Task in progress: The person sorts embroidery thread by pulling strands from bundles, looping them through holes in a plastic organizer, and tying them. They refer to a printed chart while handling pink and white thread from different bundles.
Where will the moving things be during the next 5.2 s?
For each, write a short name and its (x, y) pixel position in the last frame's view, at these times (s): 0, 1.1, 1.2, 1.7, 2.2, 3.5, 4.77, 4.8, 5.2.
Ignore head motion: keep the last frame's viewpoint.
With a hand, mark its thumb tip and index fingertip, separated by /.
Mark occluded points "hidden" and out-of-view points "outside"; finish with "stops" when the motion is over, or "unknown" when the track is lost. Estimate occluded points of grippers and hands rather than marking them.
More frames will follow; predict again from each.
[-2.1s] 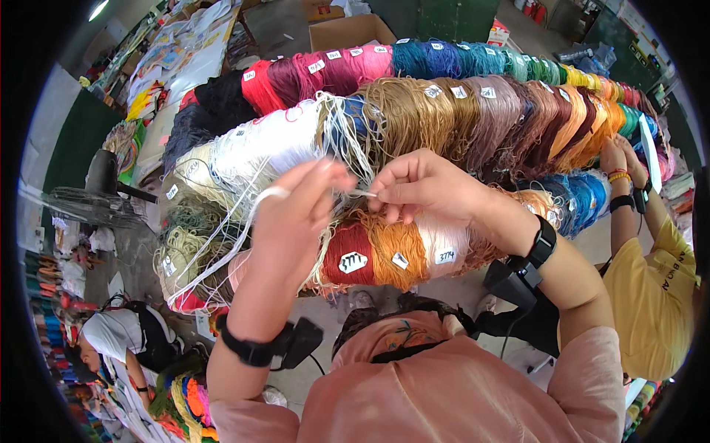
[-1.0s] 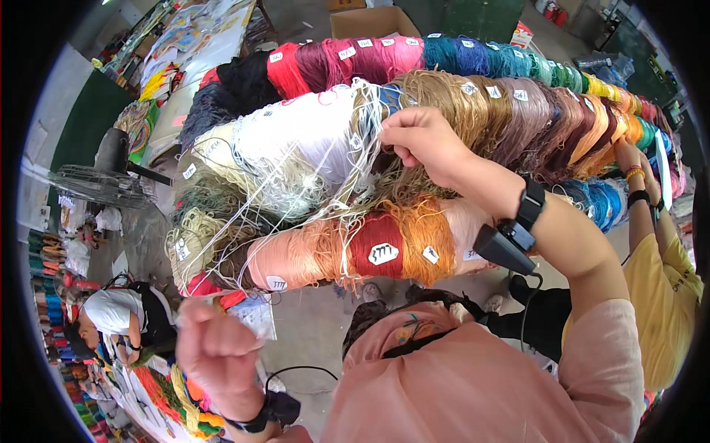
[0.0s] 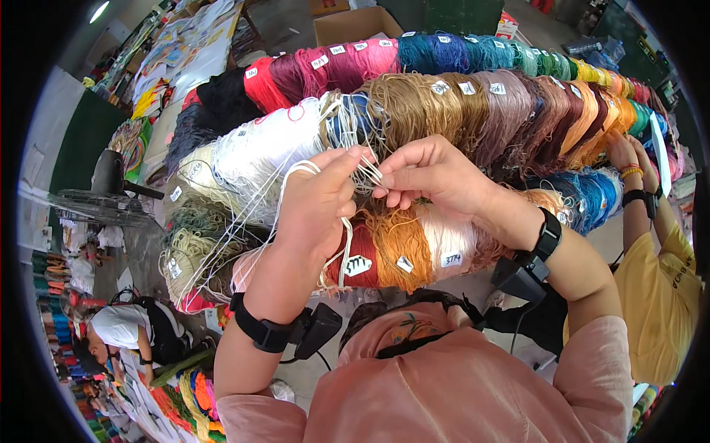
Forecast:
bunch of white embroidery thread: (338, 177) (271, 180) (270, 191) (305, 204) (310, 197) (283, 195) (319, 187) (320, 189) (275, 193)
left hand: (354, 151)/(366, 157) (270, 144)/(287, 163) (246, 147)/(270, 163) (276, 167)/(296, 164) (307, 174)/(327, 186) (279, 193)/(289, 181) (312, 185)/(326, 191) (324, 186)/(338, 193) (291, 163)/(305, 193)
right hand: (390, 179)/(379, 185) (371, 154)/(362, 151) (361, 150)/(357, 150) (354, 149)/(355, 152) (346, 208)/(343, 212) (357, 159)/(357, 162) (350, 209)/(353, 207) (347, 226)/(348, 219) (309, 165)/(275, 139)

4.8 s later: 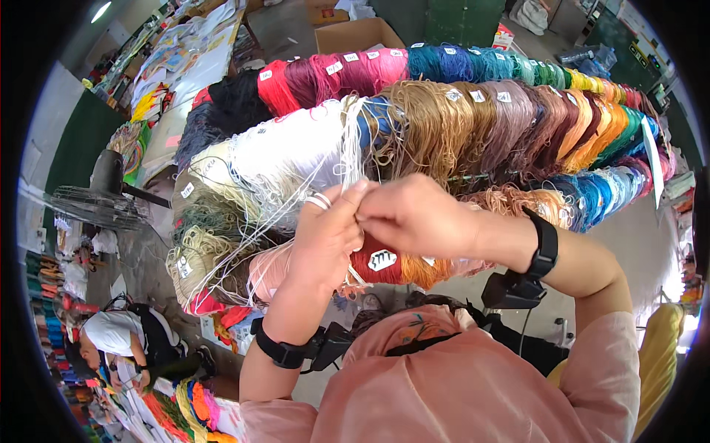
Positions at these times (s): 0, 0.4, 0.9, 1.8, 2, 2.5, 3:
bunch of white embroidery thread: (346, 186) (313, 183) (239, 257) (205, 336) (246, 393) (288, 399) hidden
left hand: (352, 182)/(364, 190) (330, 155)/(342, 184) (139, 334)/(166, 385) outside outside (344, 365)/(337, 370) (512, 339)/(505, 344)
right hand: (371, 223)/(371, 216) (334, 162)/(302, 135) (346, 123)/(337, 108) (345, 122)/(345, 111) (350, 117)/(343, 110) (366, 89)/(359, 69) (516, 321)/(485, 320)

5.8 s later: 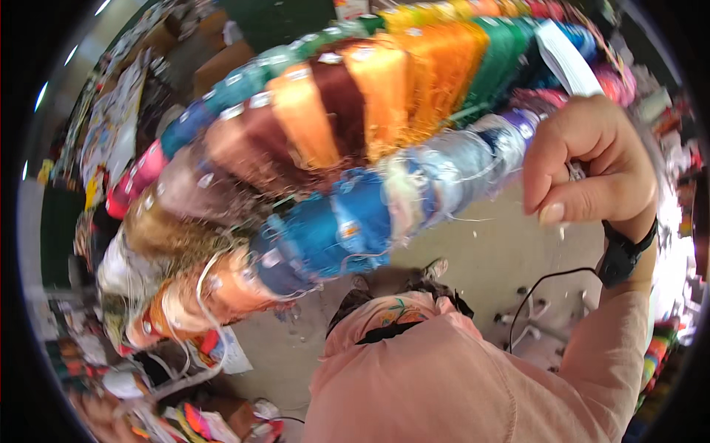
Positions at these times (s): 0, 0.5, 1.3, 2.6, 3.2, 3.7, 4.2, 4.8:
bunch of white embroidery thread: hidden (157, 341) (253, 382) (556, 267) (634, 267) (645, 239) (659, 201) (659, 149)
right hand: (534, 227)/(533, 206) (69, 195)/(76, 192) (100, 215)/(105, 202) (640, 254)/(636, 251) (647, 249)/(641, 251) (674, 232)/(670, 230) (693, 192)/(691, 189) (660, 152)/(659, 155)

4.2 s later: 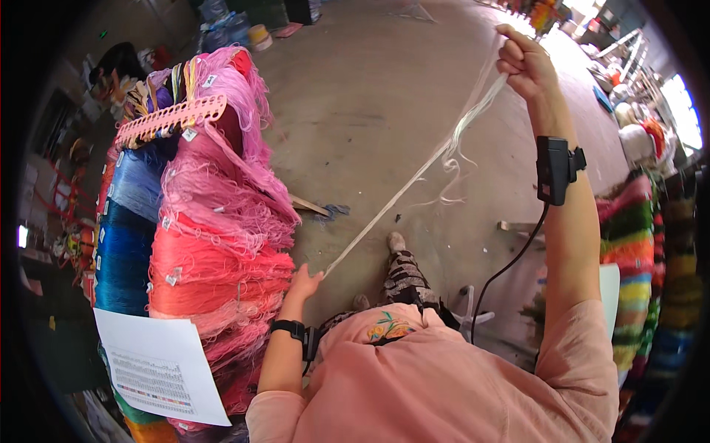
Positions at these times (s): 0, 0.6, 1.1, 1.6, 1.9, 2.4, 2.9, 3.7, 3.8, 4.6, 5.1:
bunch of white embroidery thread: (444, 150) (362, 70) (320, 86) (296, 16) outside outside outside (321, 45) (320, 48) (309, 63) (309, 64)
left hand: (316, 269)/(312, 271) (344, 59)/(365, 59) (304, 76)/(318, 73) (263, 11)/(273, 3) outside outside unknown
right hand: (502, 35)/(492, 37) (366, 70)/(370, 81) (328, 86)/(322, 92) (314, 53)/(298, 56) (324, 51)/(313, 52) (311, 60)/(300, 56) (309, 82)/(299, 85) (327, 37)/(328, 41) (326, 39)/(326, 42) (307, 50)/(308, 53) (309, 60)/(310, 65)

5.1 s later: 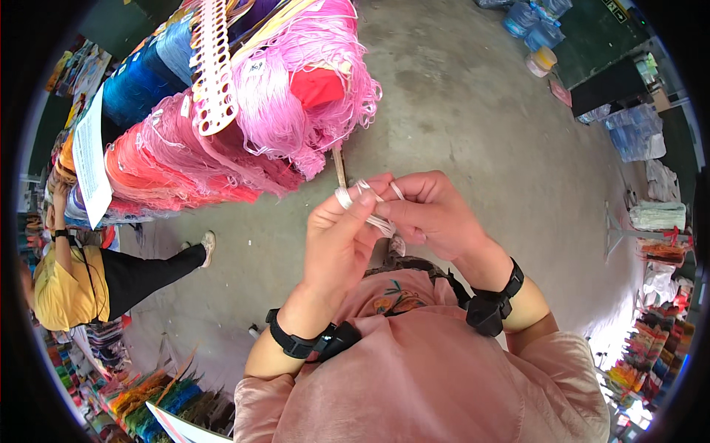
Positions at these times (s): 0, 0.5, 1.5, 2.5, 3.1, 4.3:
bunch of white embroidery thread: (372, 210) (374, 212) (369, 206) (389, 201) (392, 207) (150, 318)
left hand: (362, 193)/(385, 185) (358, 190)/(380, 183) (332, 181)/(380, 174) (351, 179)/(396, 169) (347, 201)/(403, 181) (141, 306)/(149, 304)
right hand: (385, 206)/(377, 210) (392, 201)/(379, 202) (389, 193)/(376, 189) (402, 199)/(393, 198) (391, 227)/(378, 224) (154, 316)/(161, 309)

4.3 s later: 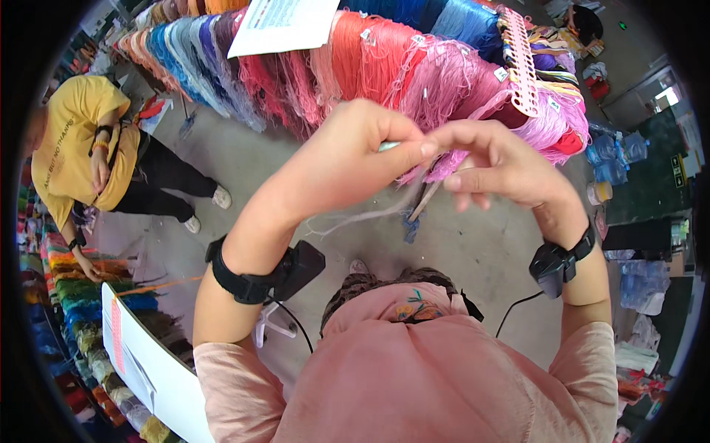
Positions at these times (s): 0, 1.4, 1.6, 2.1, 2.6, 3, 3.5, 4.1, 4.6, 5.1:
bunch of white embroidery thread: (394, 177) (553, 107) (554, 106) (561, 105) (555, 107) (537, 104) (525, 97) (505, 87) (463, 93) (504, 100)
left hand: (427, 157)/(417, 164) (498, 108)/(505, 108) (507, 104)/(514, 107) (514, 101)/(520, 106) (491, 96)/(496, 98) (477, 86)/(484, 91) (506, 105)/(513, 111) (453, 69)/(458, 76) (293, 105)/(283, 97) (478, 110)/(479, 120)
right hand: (450, 179)/(443, 180) (525, 112)/(523, 107) (520, 113)/(525, 98) (527, 114)/(531, 99) (524, 115)/(531, 101) (519, 119)/(521, 102) (531, 103)/(532, 83) (523, 97)/(527, 94) (517, 107)/(512, 100) (517, 95)/(516, 90)

